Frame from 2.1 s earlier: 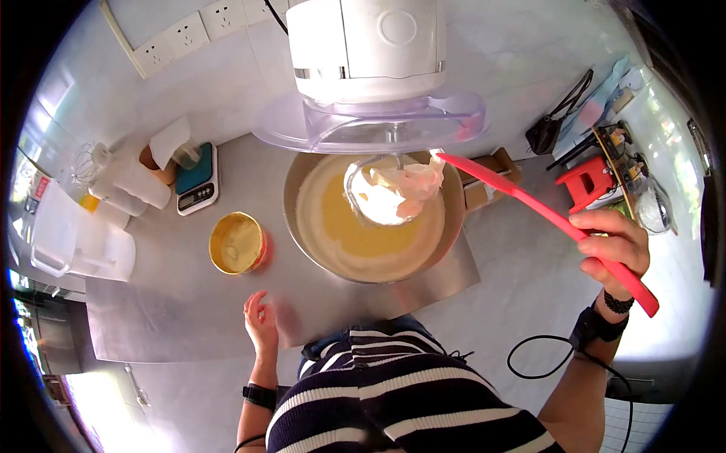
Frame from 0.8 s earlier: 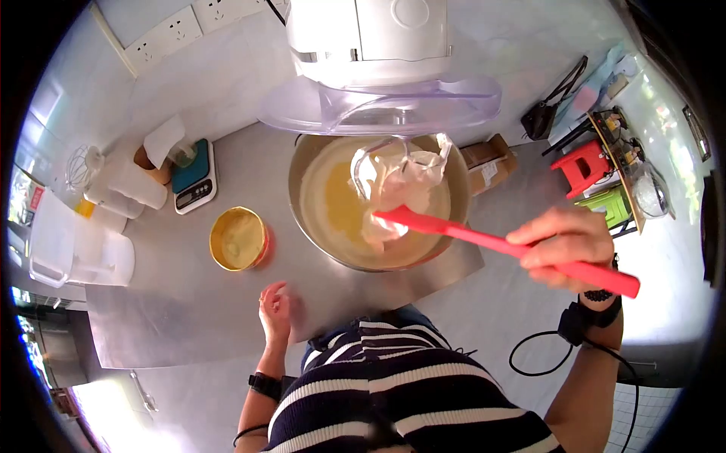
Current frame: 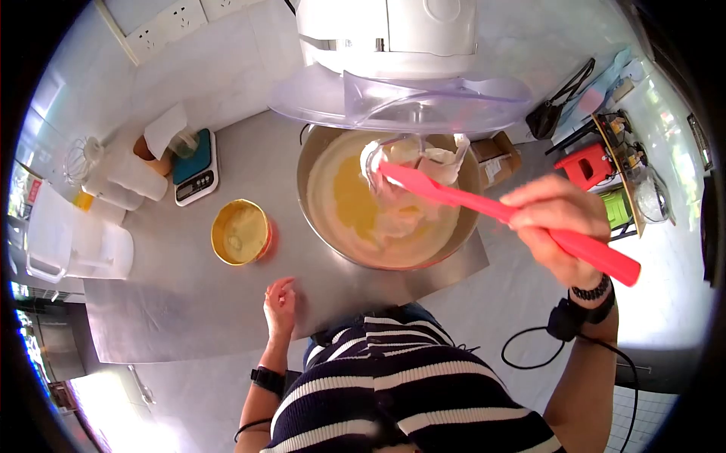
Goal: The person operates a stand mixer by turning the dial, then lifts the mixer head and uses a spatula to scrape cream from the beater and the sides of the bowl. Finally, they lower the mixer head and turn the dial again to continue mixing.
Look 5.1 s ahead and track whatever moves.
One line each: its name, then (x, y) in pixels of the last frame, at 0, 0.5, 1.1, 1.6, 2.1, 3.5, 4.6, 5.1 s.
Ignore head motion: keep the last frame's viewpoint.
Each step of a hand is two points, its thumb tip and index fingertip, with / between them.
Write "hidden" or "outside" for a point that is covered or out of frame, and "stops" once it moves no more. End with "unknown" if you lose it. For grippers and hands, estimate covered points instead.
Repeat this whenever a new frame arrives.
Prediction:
red silicone spatula: (505, 213) (526, 217) (552, 217) (535, 179) (548, 190) (521, 239) (372, 210) (446, 201)
left hand: (289, 294)/(290, 280) (286, 293)/(288, 279) (285, 290)/(289, 278) (290, 290)/(292, 276) (290, 291)/(292, 278) (294, 290)/(298, 277) (282, 279)/(287, 266) (284, 277)/(288, 264)
right hand: (519, 220)/(520, 215) (572, 218)/(562, 215) (596, 221)/(584, 220) (569, 158)/(554, 164) (597, 179)/(581, 181) (540, 248)/(542, 245) (367, 210)/(367, 204) (473, 210)/(460, 206)

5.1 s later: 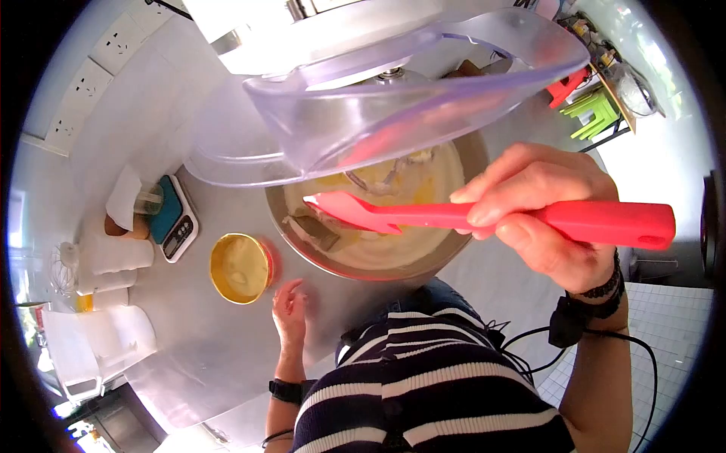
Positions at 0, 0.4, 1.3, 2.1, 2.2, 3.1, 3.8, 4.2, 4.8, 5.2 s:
red silicone spatula: (465, 216) (394, 217) (402, 229) (484, 198) (482, 188) (480, 164) (510, 133) (506, 101) (436, 71) (416, 54)
left hand: (300, 297)/(299, 282) (298, 296)/(297, 280) (295, 295)/(298, 281) (299, 297)/(300, 283) (298, 297)/(299, 283) (295, 297)/(296, 282) (296, 302)/(295, 289) (313, 310)/(309, 297) (343, 327)/(335, 315) (358, 327)/(349, 315)
right hand: (504, 220)/(488, 221) (390, 220)/(383, 219) (399, 221)/(388, 220) (491, 212)/(485, 199) (492, 206)/(485, 194) (480, 172)/(473, 159) (516, 142)/(503, 123) (533, 101)/(515, 91) (460, 66)/(449, 59) (467, 46)/(458, 44)

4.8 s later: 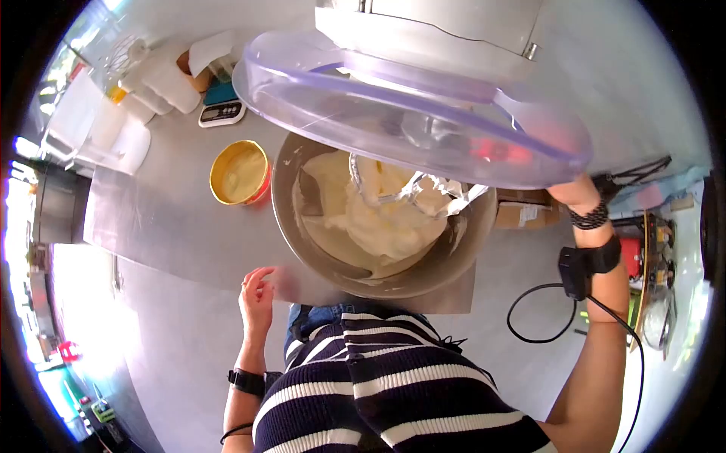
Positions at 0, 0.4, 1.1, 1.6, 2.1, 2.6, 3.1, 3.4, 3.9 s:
red silicone spatula: (505, 152) (500, 126) (511, 138) (536, 206) (463, 290) (347, 252) (304, 239) (323, 211) (365, 218)
left hand: (269, 285)/(271, 270) (279, 295)/(280, 280) (282, 299)/(282, 284) (286, 290)/(288, 275) (272, 257)/(281, 250) (254, 239)/(263, 233) (253, 238)/(262, 232) (254, 234)/(264, 228) (251, 233)/(260, 226)
right hand: (527, 163)/(524, 151) (546, 151)/(542, 145) (542, 150)/(531, 137) (548, 213)/(544, 204) (482, 279)/(468, 286) (363, 336)/(340, 312) (311, 279)/(294, 263) (332, 241)/(323, 227) (389, 262)/(382, 237)

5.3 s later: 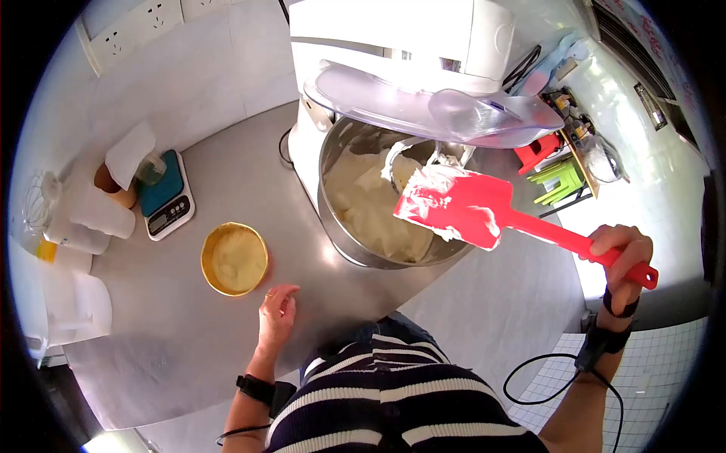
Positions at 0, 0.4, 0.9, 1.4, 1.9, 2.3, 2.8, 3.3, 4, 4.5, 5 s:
red silicone spatula: (528, 224) (456, 223) (491, 196) (484, 234) (503, 207) (525, 204) (504, 229) (465, 209) (487, 194) (457, 227) (507, 230)
left hand: (290, 300)/(295, 289) (288, 306)/(292, 295) (286, 308)/(290, 297) (296, 305)/(301, 294) (293, 311)/(296, 299) (306, 303)/(311, 291) (300, 315)/(304, 304) (302, 323)/(305, 312) (310, 321)/(312, 309) (310, 327)/(311, 316) (314, 327)/(315, 316)
right hand: (612, 294)/(612, 271) (513, 256)/(511, 257) (555, 233)/(557, 230) (545, 262)/(546, 260) (564, 234)/(566, 231) (598, 193)/(586, 191) (566, 264)/(566, 260) (518, 239)/(518, 234) (571, 176)/(559, 174) (521, 257)/(520, 252) (569, 264)/(572, 264)

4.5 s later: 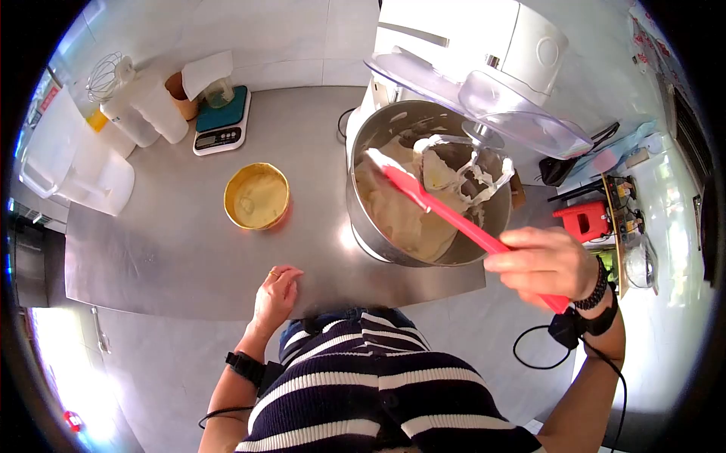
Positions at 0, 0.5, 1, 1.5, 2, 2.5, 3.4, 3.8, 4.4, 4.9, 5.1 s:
red silicone spatula: (463, 224) (516, 254) (520, 223) (548, 218) (543, 215) (561, 248) (261, 229) (261, 226) (262, 205) (215, 183) (241, 186)
left hand: (293, 285)/(299, 275) (297, 286)/(303, 277) (297, 287)/(305, 278) (301, 281)/(310, 273) (303, 278)/(313, 270) (295, 276)/(302, 269) (210, 286)/(213, 277) (212, 285)/(217, 275) (248, 244)/(268, 241) (222, 216)/(225, 219) (234, 213)/(228, 211)
right hand: (520, 283)/(519, 275) (569, 315)/(573, 315) (575, 258)/(574, 255) (620, 234)/(616, 231) (615, 220)/(609, 215) (648, 280)/(646, 270) (284, 268)/(273, 262) (287, 264)/(277, 258) (282, 268)/(264, 258) (313, 285)/(305, 256) (345, 293)/(342, 266)

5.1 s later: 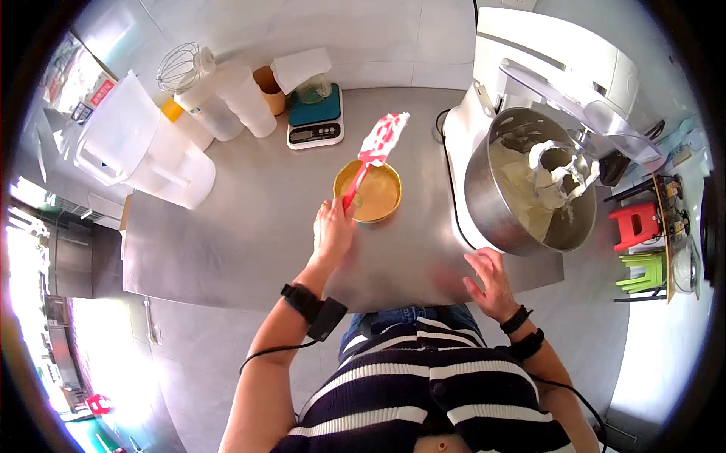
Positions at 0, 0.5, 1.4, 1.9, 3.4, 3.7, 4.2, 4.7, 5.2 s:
red silicone spatula: (358, 179) (377, 175) (379, 168) (365, 156) (380, 180) (381, 180) (395, 185) stops
left hand: (352, 205)/(343, 203) (368, 194)/(359, 191) (372, 184)/(361, 181) (359, 177)/(359, 183) (369, 197)/(363, 189) (372, 197)/(362, 191) (358, 189)/(347, 176) (641, 118)/(610, 29) (648, 95)/(626, 57)
right hand: (467, 280)/(468, 255) (487, 283)/(488, 262) (491, 282)/(489, 268) (493, 280)/(490, 267) (493, 280)/(490, 269) (493, 280)/(490, 269) (528, 291)/(526, 280) (574, 154)/(570, 142) (528, 133)/(529, 115)

